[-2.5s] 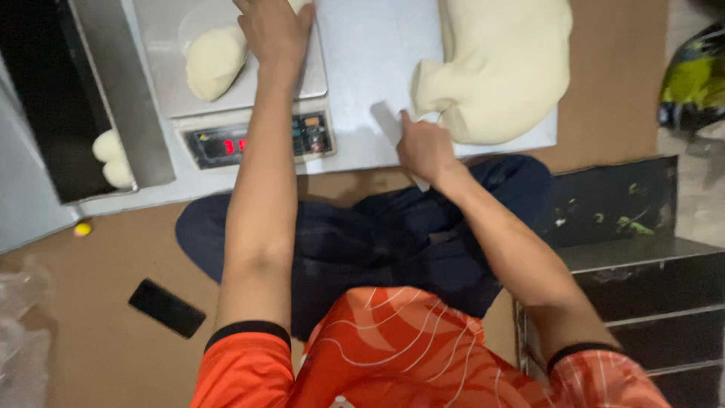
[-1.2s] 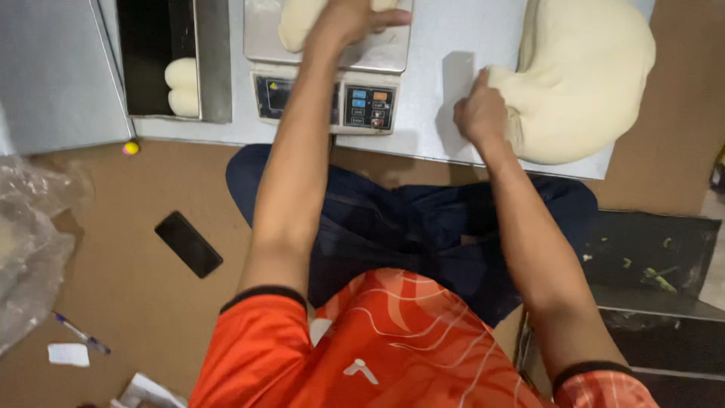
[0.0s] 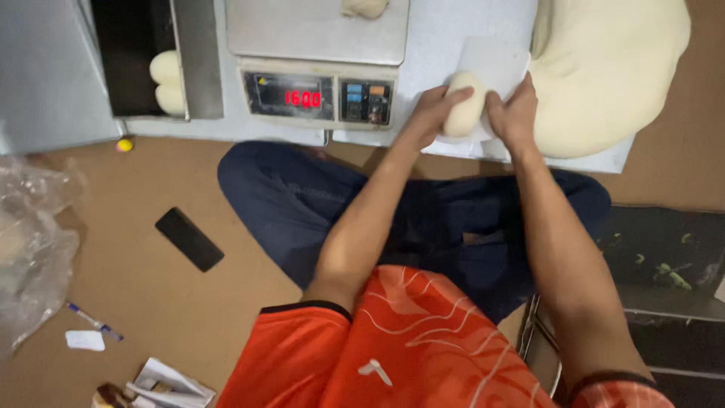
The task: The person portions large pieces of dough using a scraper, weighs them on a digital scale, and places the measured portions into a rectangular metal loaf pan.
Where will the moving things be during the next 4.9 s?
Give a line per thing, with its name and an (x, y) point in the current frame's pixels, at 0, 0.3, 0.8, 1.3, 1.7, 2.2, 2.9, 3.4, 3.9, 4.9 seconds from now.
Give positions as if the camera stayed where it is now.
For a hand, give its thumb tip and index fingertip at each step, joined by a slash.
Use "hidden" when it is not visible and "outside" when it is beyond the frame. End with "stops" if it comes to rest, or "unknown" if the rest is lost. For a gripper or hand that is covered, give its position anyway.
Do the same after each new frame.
white plastic dough scraper: (489, 82) (483, 103) (517, 67) (505, 70) (471, 77) (425, 113) (496, 90) (502, 85) (483, 73) (468, 99)
small pale dough portion: (462, 104) (311, 20) outside outside outside outside (460, 96) (456, 77) (470, 50) (473, 69)
small pale dough portion: (365, 7) (365, 7) outside (477, 53) outside outside stops
left hand: (471, 85)/(466, 81) outside outside (487, 63)/(455, 26) (444, 11)/outside outside (454, 82)/(434, 58) (471, 69)/(451, 59) (480, 47)/(472, 34) (482, 73)/(453, 70)
right hand: (493, 90)/(511, 61) (477, 110)/(496, 74) (528, 77)/(555, 53) (516, 72)/(543, 52) (481, 81)/(507, 64) (444, 143)/(437, 128) (511, 93)/(538, 63) (521, 89)/(542, 68) (488, 79)/(511, 52) (483, 106)/(502, 85)

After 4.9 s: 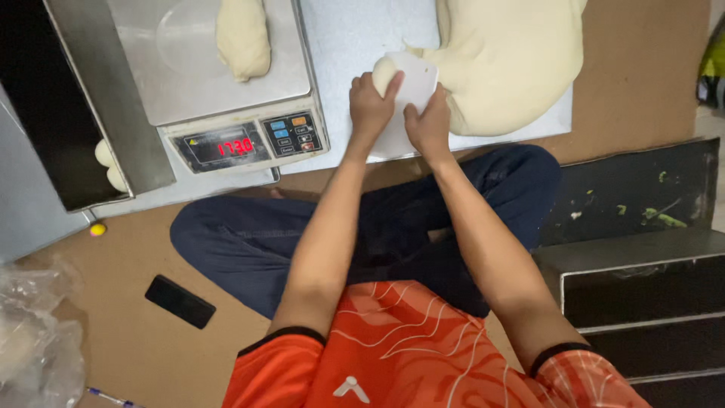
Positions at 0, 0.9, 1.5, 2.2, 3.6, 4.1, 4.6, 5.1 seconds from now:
white plastic dough scraper: (406, 100) (365, 124) (363, 128) (363, 128) (278, 44) (257, 44) (261, 46) (224, 55)
small pale dough portion: (385, 77) outside (101, 138) (89, 124) stops
small pale dough portion: (244, 37) (244, 37) (244, 37) (244, 37) (218, 46) (216, 16) (216, 25) (67, 90)
left hand: (399, 77)/(377, 80) (30, 140)/outside (119, 103)/(118, 109) unknown
right hand: (412, 106)/(425, 81) (332, 144)/(332, 121) (139, 201)/(105, 191) (268, 168)/(273, 132) (291, 36)/(304, 13) (257, 37)/(266, 7) (262, 51)/(275, 26) (229, 42)/outside

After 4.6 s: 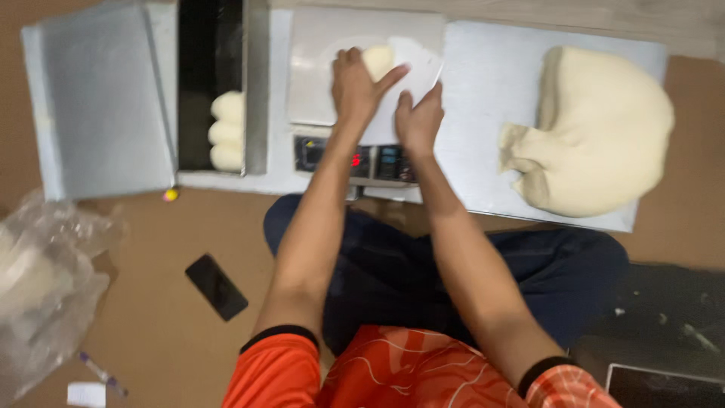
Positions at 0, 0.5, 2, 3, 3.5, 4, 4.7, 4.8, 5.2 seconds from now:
white plastic dough scraper: (406, 88) (378, 86) (381, 83) (381, 83) (402, 79) (567, 124) (541, 111) (531, 105) (527, 96)
small pale dough portion: (377, 62) (227, 73) (262, 86) (217, 82) (235, 77) stops
left hand: (405, 67)/(360, 55) (232, 54)/(219, 55) (249, 82)/(243, 67) (244, 94)/(254, 76) (203, 54)/(194, 33) (458, 178)/(462, 171) (542, 145)/(516, 104) (545, 149)/(516, 112) (506, 183)/(477, 125)
right hand: (408, 93)/(424, 77) (390, 78)/(413, 43) (236, 173)/(240, 166) (238, 175)/(241, 169) (338, 112)/(369, 68) (580, 126)/(603, 119) (555, 125)/(563, 131) (549, 121)/(558, 127) (531, 92)/(539, 107)

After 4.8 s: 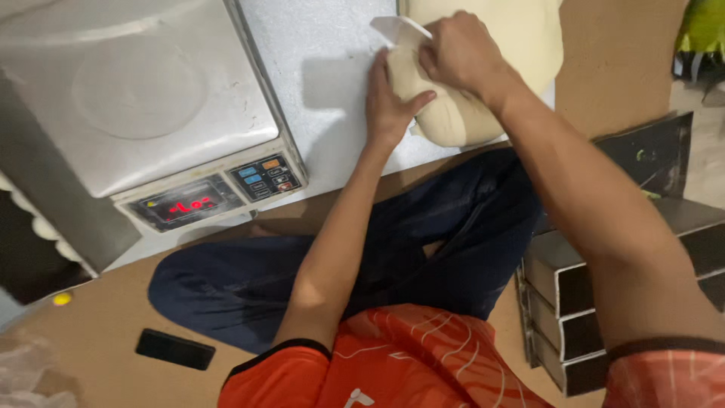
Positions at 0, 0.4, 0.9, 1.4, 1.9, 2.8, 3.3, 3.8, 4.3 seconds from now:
white plastic dough scraper: (403, 31) (384, 37) (400, 125) (396, 88) (357, 157) (406, 90) (396, 110) (385, 130) (409, 115)
small pale dough portion: hidden (378, 142) (369, 126) (364, 111) (150, 122) (140, 133) (140, 133) (190, 144) (362, 156)
small pale dough portion: hidden hidden hidden hidden hidden (368, 104) (209, 69) stops
left hand: (434, 94)/(387, 54) (402, 158)/(343, 98) (373, 124)/(345, 107) (379, 136)/(348, 99) (185, 139)/(108, 109) (391, 117)/(358, 94) (205, 76)/(154, 30) (212, 131)/(179, 104) (343, 152)/(328, 126)
right hand: (427, 54)/(442, 54) (378, 44)/(400, 56) (413, 124)/(431, 83) (392, 104)/(420, 73) (366, 169)/(356, 133) (402, 115)/(425, 77) (379, 123)/(394, 87) (390, 135)/(409, 94) (419, 115)/(438, 87)

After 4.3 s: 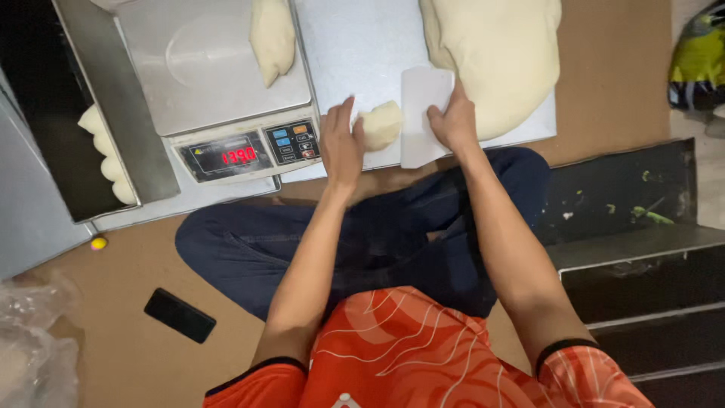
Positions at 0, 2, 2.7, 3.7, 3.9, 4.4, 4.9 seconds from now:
white plastic dough scraper: (425, 113) (303, 122) stops
rectangular metal loaf pan: (79, 113) (79, 113) (79, 113) (93, 125) (104, 125) (103, 125) (135, 124)
small pale dough portion: (381, 125) (109, 87) (142, 106) (127, 101) (134, 98) (120, 111) (112, 117)
left hand: (365, 121)/(355, 94) (116, 95)/(105, 95) (112, 84)/(115, 75) (39, 118)/(17, 97) (54, 118)/(24, 97) (55, 124)/(35, 104) (164, 175)/(167, 183)
right hand: (432, 103)/(451, 83) (120, 216)/(97, 196) (114, 87)/(126, 78) (88, 84)/(128, 71) (97, 85)/(137, 80) (99, 107)/(121, 90) (118, 113)/(124, 95)

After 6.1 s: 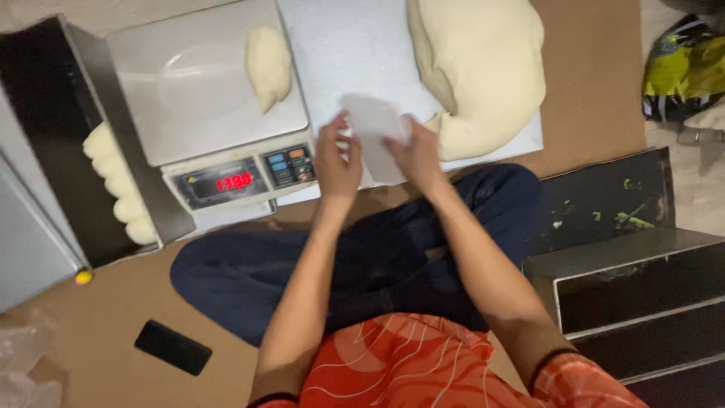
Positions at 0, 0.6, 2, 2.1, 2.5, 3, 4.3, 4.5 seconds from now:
white plastic dough scraper: (377, 136) outside (401, 107) (401, 107) (381, 156) (394, 115) (390, 143) (371, 153)
small pale dough portion: (268, 66) (268, 66) (268, 66) (268, 66) (268, 66) (269, 62) (264, 74) (253, 78)
small pale dough portion: hidden hidden (387, 112) (390, 116) (208, 100) (204, 108) (204, 108) (218, 87)
left hand: (355, 137)/(347, 113) (442, 6)/outside (405, 122)/(368, 106) (402, 128)/(371, 114) (219, 103)/(175, 89) (279, 58)/(260, 57) (269, 83)/(217, 37) (235, 103)/(187, 77)
right hand: (387, 134)/(405, 118) (462, 8)/outside (408, 112)/(419, 89) (406, 112)/(421, 86) (384, 151)/(385, 116) (404, 113)/(413, 88) (382, 134)/(389, 106) (387, 152)/(385, 128)

